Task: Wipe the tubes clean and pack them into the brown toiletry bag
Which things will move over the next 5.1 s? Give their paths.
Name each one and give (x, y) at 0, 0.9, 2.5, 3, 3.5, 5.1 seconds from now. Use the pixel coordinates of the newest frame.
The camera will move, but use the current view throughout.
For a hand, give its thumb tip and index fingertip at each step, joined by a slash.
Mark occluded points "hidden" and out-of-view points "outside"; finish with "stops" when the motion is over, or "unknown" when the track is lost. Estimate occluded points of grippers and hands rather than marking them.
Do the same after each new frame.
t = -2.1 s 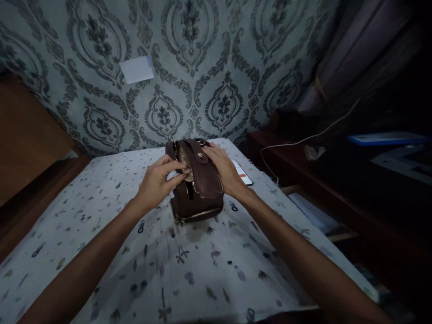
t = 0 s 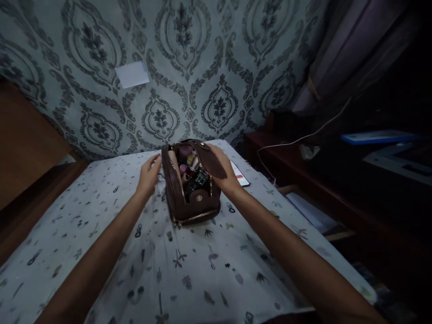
right hand: (197, 160)/(195, 145) (195, 170)/(191, 154) unknown

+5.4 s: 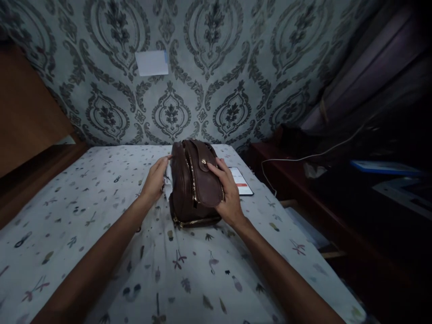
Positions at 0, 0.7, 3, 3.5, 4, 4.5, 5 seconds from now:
white wipe: (166, 186) (146, 189) stops
left hand: (167, 157)/(175, 156) (154, 164)/(151, 162) unknown
right hand: (202, 187)/(207, 164) (204, 187)/(208, 164) (212, 187)/(210, 165) stops

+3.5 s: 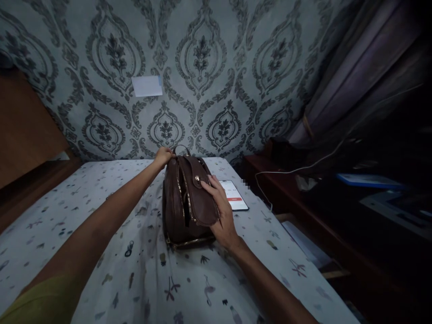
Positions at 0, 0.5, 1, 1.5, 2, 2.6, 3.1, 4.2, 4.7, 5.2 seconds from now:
brown toiletry bag: (189, 202) (188, 201) (189, 201) (189, 201) (190, 201) (194, 204) (196, 204) (200, 207) (203, 209) (204, 211)
beige tube: hidden hidden hidden hidden hidden hidden (180, 187) (179, 203) hidden hidden
right hand: (202, 205)/(200, 182) (202, 205)/(200, 182) (201, 206)/(200, 184) (201, 207)/(200, 184) (201, 208)/(199, 184) (212, 194)/(208, 178) (222, 180)/(212, 172) (222, 184)/(212, 174) stops

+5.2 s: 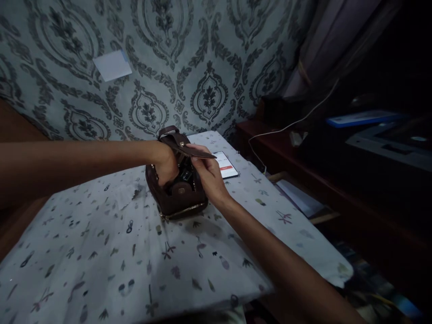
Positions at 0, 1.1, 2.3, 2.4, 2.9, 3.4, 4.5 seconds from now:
right hand: (191, 153)/(185, 146) (190, 154)/(184, 147) (184, 160)/(181, 151) (182, 163)/(179, 151) (180, 165)/(178, 152) (185, 176)/(174, 161) (187, 175)/(179, 163)

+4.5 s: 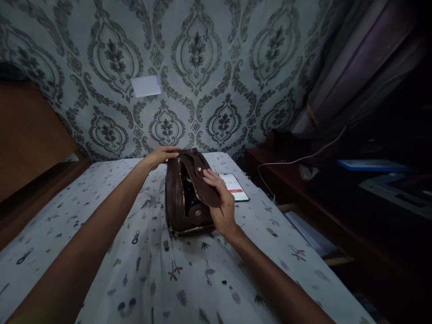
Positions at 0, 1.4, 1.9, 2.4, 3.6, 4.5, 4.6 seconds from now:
left hand: (180, 155)/(181, 150) (176, 147)/(176, 150) (177, 146)/(177, 148) unknown
right hand: (206, 193)/(201, 181) (206, 194)/(196, 177) (202, 196)/(196, 177) (200, 195)/(194, 179) (198, 198)/(196, 175) (200, 197)/(191, 186) (199, 198)/(191, 190)

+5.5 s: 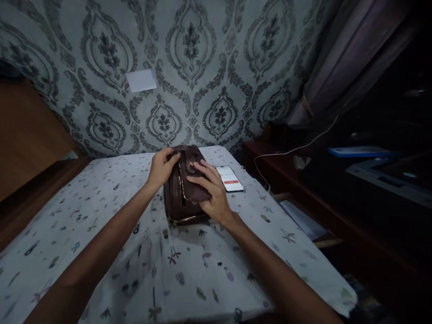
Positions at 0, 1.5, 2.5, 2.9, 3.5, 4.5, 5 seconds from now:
left hand: (180, 154)/(177, 160) (201, 150)/(191, 153) (200, 159)/(198, 153) (180, 155)/(180, 159) (181, 160)/(184, 161) (204, 166)/(205, 158) (203, 164)/(204, 160)
right hand: (195, 191)/(185, 179) (208, 188)/(201, 168) (201, 190)/(203, 167) (205, 192)/(195, 175) (205, 194)/(193, 179) (206, 192)/(210, 167) (210, 194)/(210, 166)

